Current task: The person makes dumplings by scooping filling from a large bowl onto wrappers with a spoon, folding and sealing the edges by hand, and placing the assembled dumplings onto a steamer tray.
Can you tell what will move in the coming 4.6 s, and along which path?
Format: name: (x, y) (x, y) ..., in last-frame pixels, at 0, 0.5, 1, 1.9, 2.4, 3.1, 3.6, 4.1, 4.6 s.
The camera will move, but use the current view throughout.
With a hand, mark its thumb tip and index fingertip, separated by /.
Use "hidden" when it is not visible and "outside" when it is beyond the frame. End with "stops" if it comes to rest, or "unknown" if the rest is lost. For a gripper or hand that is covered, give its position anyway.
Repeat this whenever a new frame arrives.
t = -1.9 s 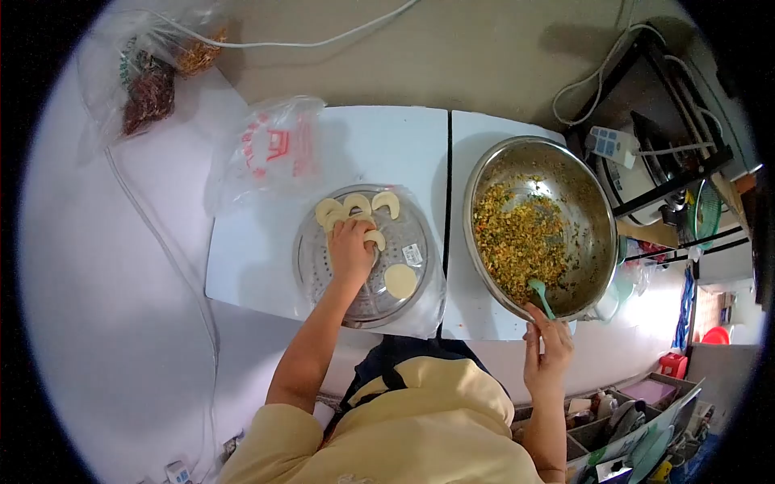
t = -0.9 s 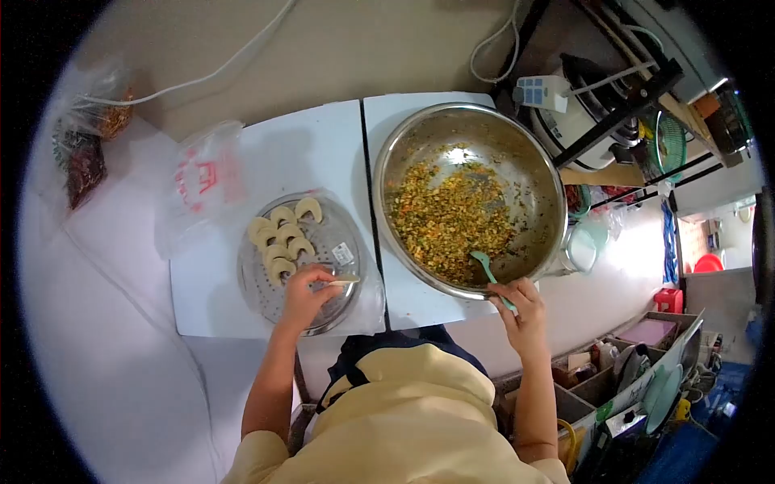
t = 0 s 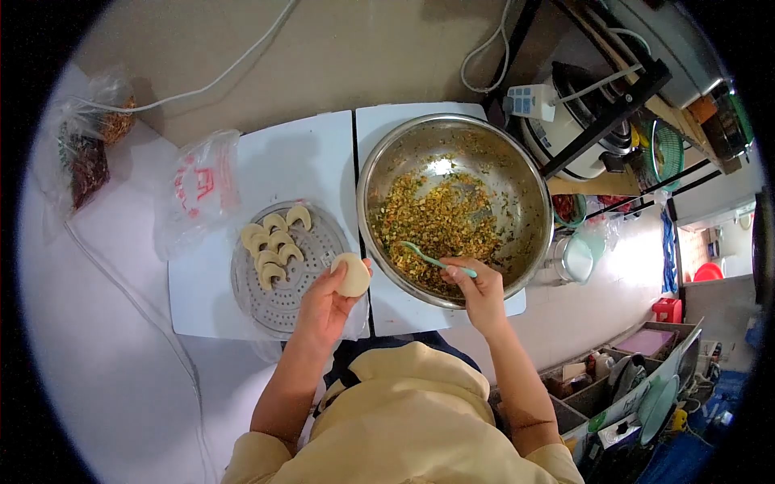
mint green plastic spoon: (434, 260) (463, 270) (480, 282) (487, 267) (462, 262) (449, 274) (449, 283) (478, 278) hidden
round dumpling wrapper: (350, 275) (362, 267) (434, 252) (405, 246) (383, 252) (423, 250) (424, 246) (438, 256) (465, 282)
left hand: (339, 264)/(353, 257) (348, 255)/(366, 247) (415, 236)/(438, 234) (405, 248)/(413, 230) (367, 238)/(385, 230) (408, 236)/(431, 230) (406, 233)/(425, 231) (420, 237)/(446, 232) (454, 272)/(477, 257)
right hand: (451, 269)/(444, 263) (498, 269)/(483, 270) (493, 311)/(495, 294) (508, 285)/(502, 274) (487, 261)/(475, 260) (471, 326)/(472, 303) (469, 340)/(461, 316) (482, 312)/(483, 295) (468, 312)/(471, 300)

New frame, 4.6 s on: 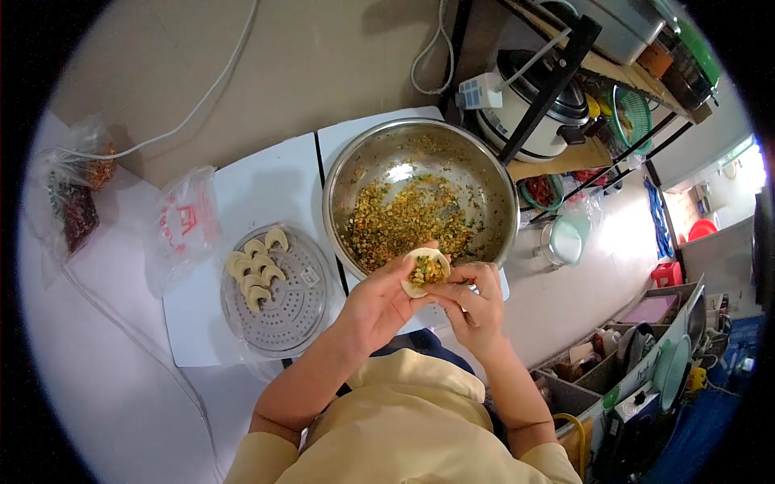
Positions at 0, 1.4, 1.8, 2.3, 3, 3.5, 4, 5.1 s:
round dumpling wrapper: (425, 271) (432, 269) (430, 267) (432, 256) (427, 250) (426, 255) (429, 265) (431, 275)
left hand: (410, 262)/(435, 245) (427, 281)/(438, 250) (434, 279)/(441, 252) (436, 265)/(442, 240) (422, 253)/(432, 236) (427, 260)/(426, 243) (434, 268)/(432, 254) (447, 286)/(438, 238)
right hand: (435, 300)/(433, 287) (446, 284)/(451, 267) (442, 276)/(450, 264) (450, 262)/(455, 246) (450, 247)/(449, 235) (445, 250)/(446, 241) (449, 262)/(451, 247) (444, 272)/(443, 258)

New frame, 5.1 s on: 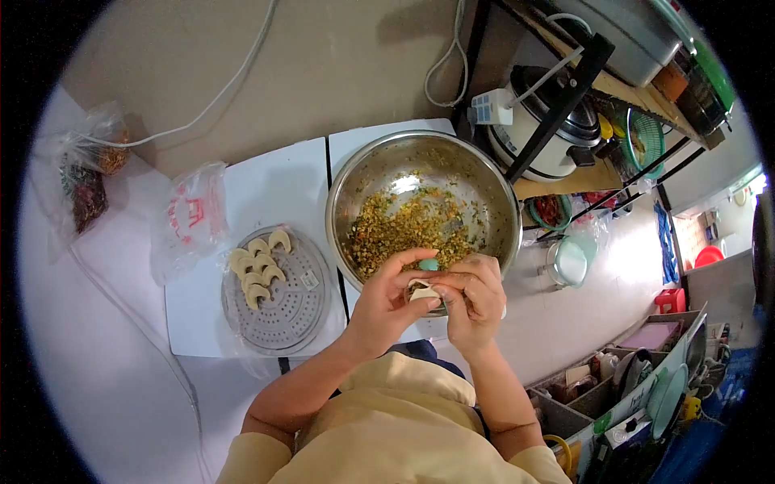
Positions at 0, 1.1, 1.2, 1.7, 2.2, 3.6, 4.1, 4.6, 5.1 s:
round dumpling wrapper: (423, 292) (420, 284) (426, 284) (429, 292) (436, 300) (434, 304) (436, 311) (434, 308) (426, 289)
left hand: (437, 304)/(432, 255) (435, 294)/(438, 272) (436, 298)/(441, 281) (440, 309)/(446, 294) (444, 310)/(449, 282) (442, 314)/(447, 306) (441, 310)/(446, 309) (441, 315)/(445, 311) (431, 299)/(441, 281)
right hand: (436, 290)/(435, 275) (438, 281)/(434, 267) (442, 284)/(440, 266) (443, 303)/(431, 286) (436, 305)/(438, 288) (441, 296)/(441, 288) (442, 296)/(440, 291) (436, 295)/(433, 289) (438, 275)/(424, 268)

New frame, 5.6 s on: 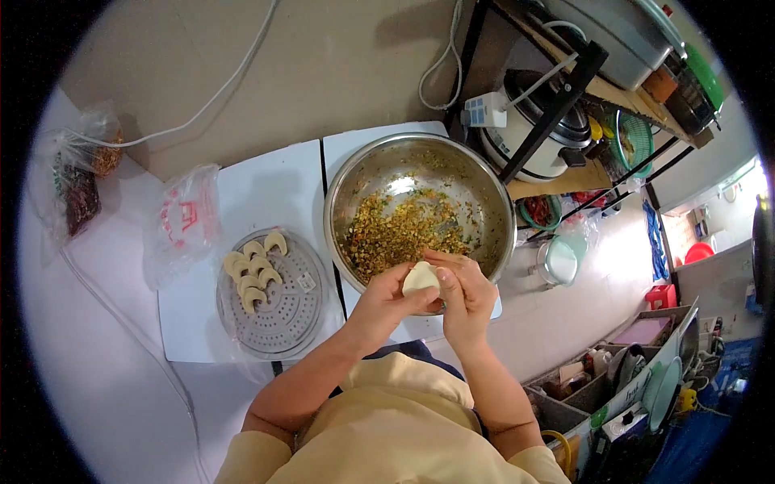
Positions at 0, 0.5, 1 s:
left hand: (433, 291)/(437, 273) (423, 286)/(431, 279) (409, 282)/(414, 269)
right hand: (442, 270)/(432, 257) (445, 279)/(447, 293) (436, 289)/(433, 302)

